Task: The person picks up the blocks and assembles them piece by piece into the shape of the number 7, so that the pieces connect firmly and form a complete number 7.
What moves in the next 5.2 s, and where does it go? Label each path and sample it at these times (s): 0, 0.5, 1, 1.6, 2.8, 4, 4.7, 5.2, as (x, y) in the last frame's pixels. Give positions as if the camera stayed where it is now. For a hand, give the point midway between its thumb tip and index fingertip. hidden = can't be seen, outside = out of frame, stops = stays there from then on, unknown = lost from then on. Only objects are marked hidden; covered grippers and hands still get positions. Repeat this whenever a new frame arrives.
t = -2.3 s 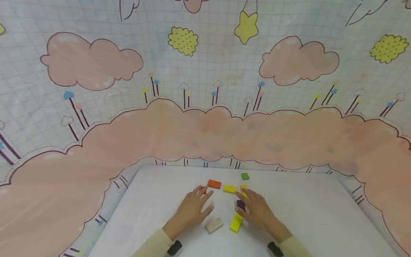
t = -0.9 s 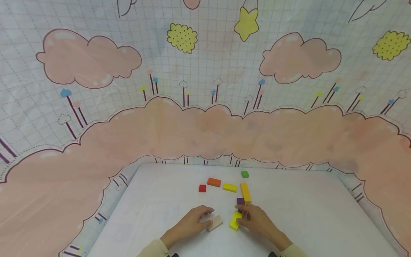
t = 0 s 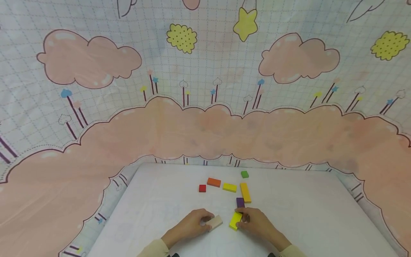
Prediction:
plain wooden block: (215, 223) (214, 223) (216, 224) (218, 225) (225, 225) (226, 225) stops
yellow rectangular block: (236, 221) (235, 219) (236, 214) (236, 214) stops
purple block: (241, 203) (240, 202) (237, 198) (236, 198) (234, 197) stops
left hand: (209, 223) (209, 225) (212, 226) (211, 227) (220, 227) (222, 225) stops
right hand: (231, 218) (231, 216) (232, 212) (233, 211) (231, 208) (229, 212) stops

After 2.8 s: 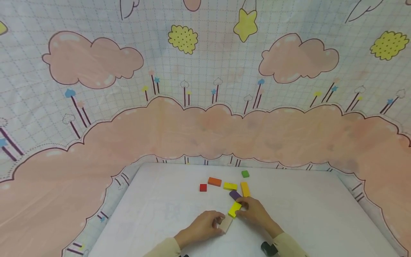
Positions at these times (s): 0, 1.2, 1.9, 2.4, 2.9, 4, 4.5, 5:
long yellow-orange block: (246, 191) (246, 191) (246, 191) (246, 191) (246, 191) (246, 191) (244, 187) (244, 183)
left hand: (220, 225) (223, 224) (223, 224) (224, 226) (224, 227) (228, 221) stops
right hand: (232, 207) (230, 211) (230, 210) (230, 212) (230, 212) (236, 205) (236, 199) (233, 194)

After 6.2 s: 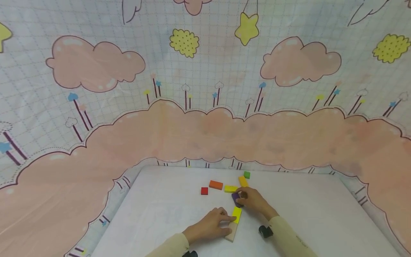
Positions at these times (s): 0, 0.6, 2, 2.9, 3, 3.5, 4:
right hand: (232, 197) (237, 197) (238, 199) (237, 200) (237, 200) (237, 202) (237, 204)

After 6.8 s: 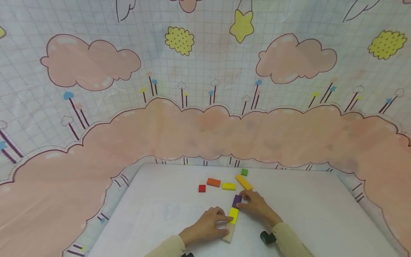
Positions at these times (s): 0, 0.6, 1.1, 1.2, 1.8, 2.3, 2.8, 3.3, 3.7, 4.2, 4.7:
right hand: (234, 201) (234, 201) (235, 200) (235, 199) (241, 191) (244, 186) (243, 185) (242, 186) (242, 188) (243, 190) (241, 186)

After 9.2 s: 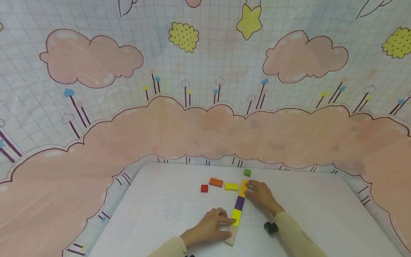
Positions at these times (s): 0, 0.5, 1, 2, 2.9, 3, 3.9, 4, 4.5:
plain wooden block: (231, 236) (231, 238) (231, 245) (232, 250) stops
yellow rectangular block: (236, 218) (236, 220) (235, 225) (236, 230) stops
purple block: (240, 203) (239, 205) (239, 210) (238, 214) stops
long yellow-orange block: (243, 188) (243, 189) (242, 194) (242, 197) stops
left hand: (230, 228) (230, 230) (230, 237) (231, 244) (227, 214) (229, 213) (235, 208) stops
right hand: (241, 189) (240, 190) (239, 194) stops

